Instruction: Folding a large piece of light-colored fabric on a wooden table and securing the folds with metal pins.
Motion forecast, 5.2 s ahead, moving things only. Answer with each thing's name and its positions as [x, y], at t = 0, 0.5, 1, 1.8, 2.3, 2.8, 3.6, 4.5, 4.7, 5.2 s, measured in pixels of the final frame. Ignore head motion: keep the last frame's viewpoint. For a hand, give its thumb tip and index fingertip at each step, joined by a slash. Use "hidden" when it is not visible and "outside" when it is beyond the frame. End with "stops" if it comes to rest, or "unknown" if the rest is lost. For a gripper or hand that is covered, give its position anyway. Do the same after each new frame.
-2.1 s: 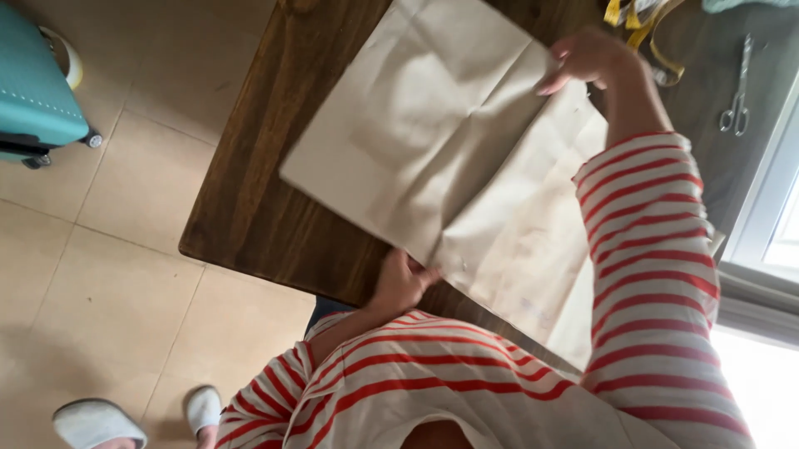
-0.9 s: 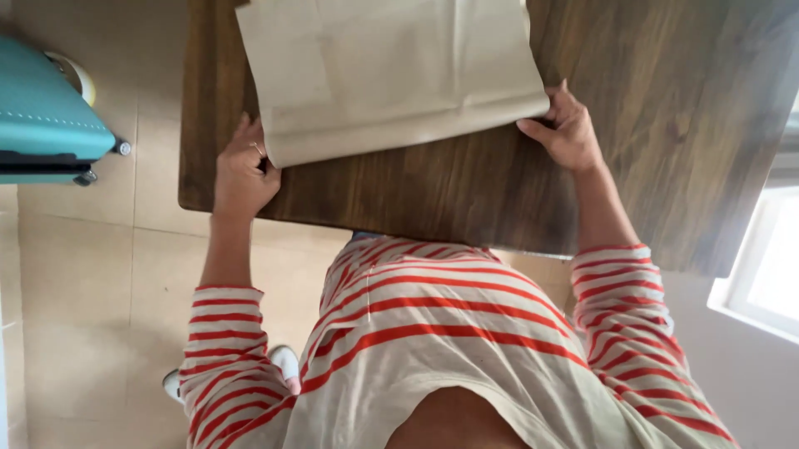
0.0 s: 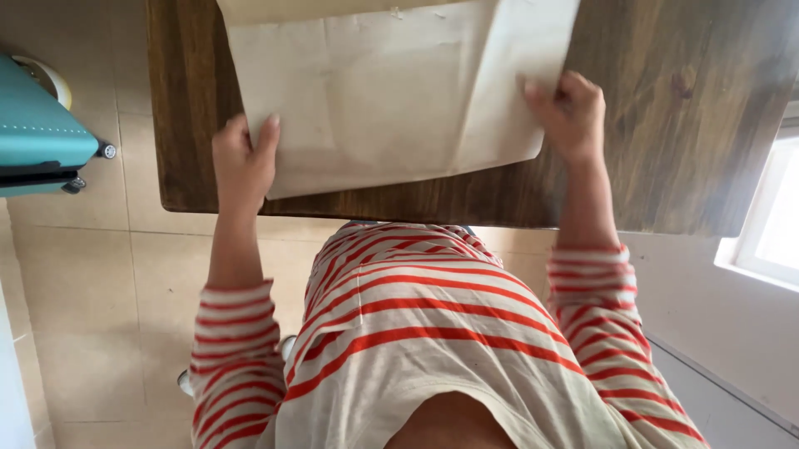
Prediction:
large cream fabric: [397, 87] [380, 128] [382, 116] [390, 104] [389, 106] [378, 106] [380, 114] [376, 67] [367, 45] [368, 59]
left hand: [267, 124]/[268, 141] [245, 232]/[316, 224] [295, 190]/[274, 188] [275, 164]/[259, 174] [263, 148]/[251, 145] [484, 180]/[478, 122] [488, 203]/[480, 127] [402, 194]/[392, 144] [393, 169]/[384, 122] [292, 120]/[268, 114]
right hand: [531, 91]/[544, 96] [531, 203]/[526, 204] [518, 170]/[533, 172] [521, 129]/[530, 136] [521, 107]/[528, 116] [513, 100]/[527, 114] [455, 161]/[501, 95] [447, 136]/[503, 85] [448, 122]/[502, 68] [507, 74]/[521, 73]

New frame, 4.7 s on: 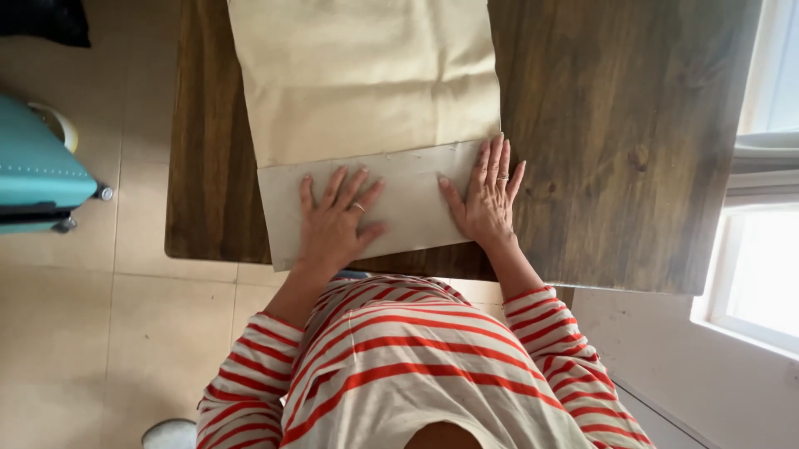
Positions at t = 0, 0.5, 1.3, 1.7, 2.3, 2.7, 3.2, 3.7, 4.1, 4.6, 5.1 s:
large cream fabric: [371, 118] [370, 128] [373, 133] [382, 124] [364, 47] [364, 47] [373, 41] [382, 127] [384, 137] stops
left hand: [389, 224]/[383, 183] [299, 178]/[278, 172] [422, 222]/[423, 171] [373, 219]/[346, 159] [372, 216]/[345, 151] [372, 226]/[350, 160] [294, 164]/[258, 175] [273, 217]/[274, 212] [269, 211]/[276, 209] [278, 210]/[282, 209] [279, 210]/[282, 202]
right hand: [439, 184]/[486, 142] [491, 146]/[503, 146] [461, 146]/[492, 121] [425, 172]/[448, 129] [506, 43]/[531, 12] outside [354, 130]/[351, 133] [291, 209]/[295, 211] [280, 208]/[289, 210] stops

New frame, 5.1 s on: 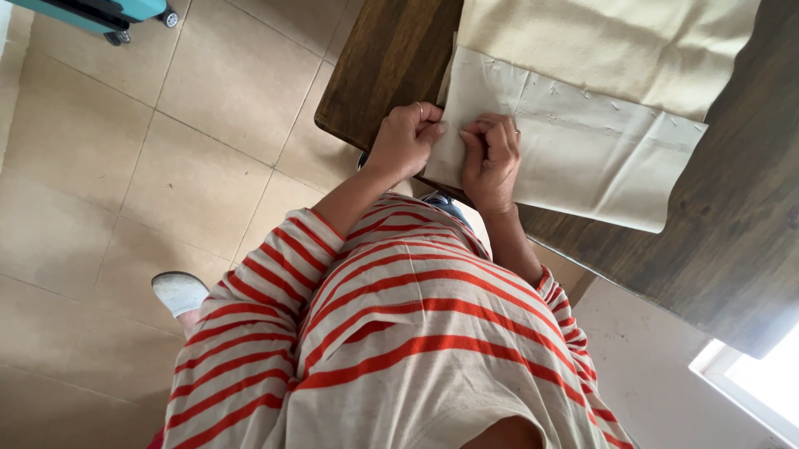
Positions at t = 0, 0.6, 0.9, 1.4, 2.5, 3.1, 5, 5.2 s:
large cream fabric: [589, 94] [596, 91] [598, 96] [641, 5] stops
left hand: [442, 127]/[446, 120] [446, 122]/[457, 123] [448, 122]/[460, 125] [506, 164]/[508, 110] [653, 229]/[679, 179] [665, 230]/[683, 179] [643, 233]/[675, 179] [632, 236]/[667, 176]
right hand: [463, 128]/[470, 134] [470, 126]/[477, 130] [469, 123]/[477, 123] [515, 153]/[519, 125] unknown

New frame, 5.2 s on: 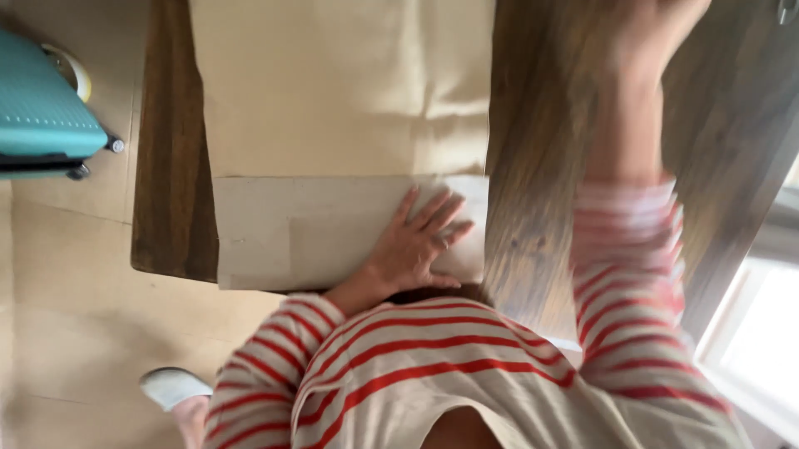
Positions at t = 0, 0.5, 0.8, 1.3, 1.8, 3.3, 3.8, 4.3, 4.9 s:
large cream fabric: [347, 137] [326, 102] [317, 70] [326, 63] [331, 60] [344, 166] [344, 166] [351, 140] [352, 136]
small metal pin: hidden hidden [475, 243] [470, 234] [482, 223] hidden hidden hidden hidden
left hand: [457, 289]/[470, 225] [445, 220]/[485, 199] [451, 222]/[475, 217] [470, 227]/[469, 227] [448, 224]/[472, 223] [285, 286]/[302, 261] [187, 251]/[207, 248] [183, 153]/[166, 188] [211, 227]/[207, 211]

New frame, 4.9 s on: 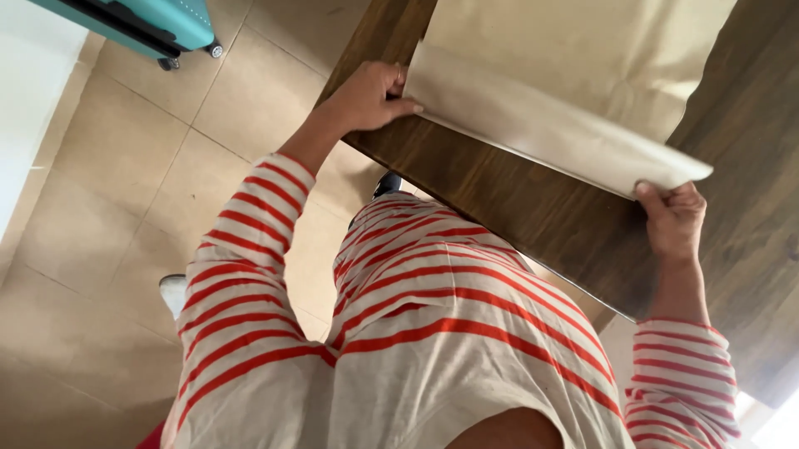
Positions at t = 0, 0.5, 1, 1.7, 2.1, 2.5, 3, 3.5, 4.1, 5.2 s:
large cream fabric: [562, 81] [550, 117] [618, 64] [578, 81] [578, 77] [579, 80] [592, 79] [622, 74] [585, 75] [576, 82]
left hand: [422, 114]/[422, 98] [413, 109]/[422, 114] [455, 12]/outside [468, 35]/[484, 17] [469, 29]/[470, 4] [464, 25]/[457, 7] [466, 19]/outside [493, 5]/outside [482, 19]/[483, 10] [470, 25]/[482, 23]
right hand: [637, 185]/[655, 186] [634, 193]/[624, 190] [740, 162]/[748, 156] [686, 169]/[695, 150] [685, 170]/[708, 155] [691, 179]/[713, 165] [717, 177]/[737, 172] [736, 170]/[758, 165] [695, 155]/[704, 142] [677, 162]/[691, 151]

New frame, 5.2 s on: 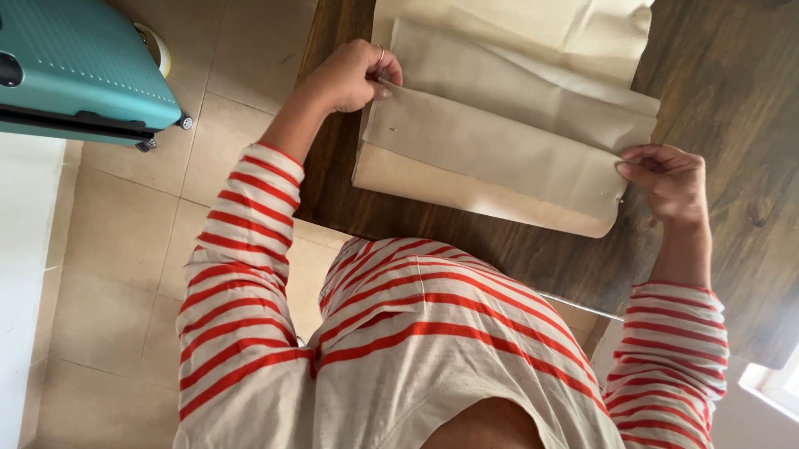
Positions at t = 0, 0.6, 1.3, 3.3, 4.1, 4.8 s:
large cream fabric: [506, 110] [516, 108] [536, 107] [621, 24] [504, 50] [559, 48]
left hand: [385, 94]/[395, 90] [386, 97]/[390, 93] [380, 91]/[379, 91] [296, 72]/[315, 69] [492, 155]/[538, 136] [550, 50]/[616, 12]
right hand: [618, 167]/[627, 154] [642, 184]/[656, 163] [674, 191]/[764, 150] outside [616, 176]/[649, 170] [655, 147]/[656, 133]

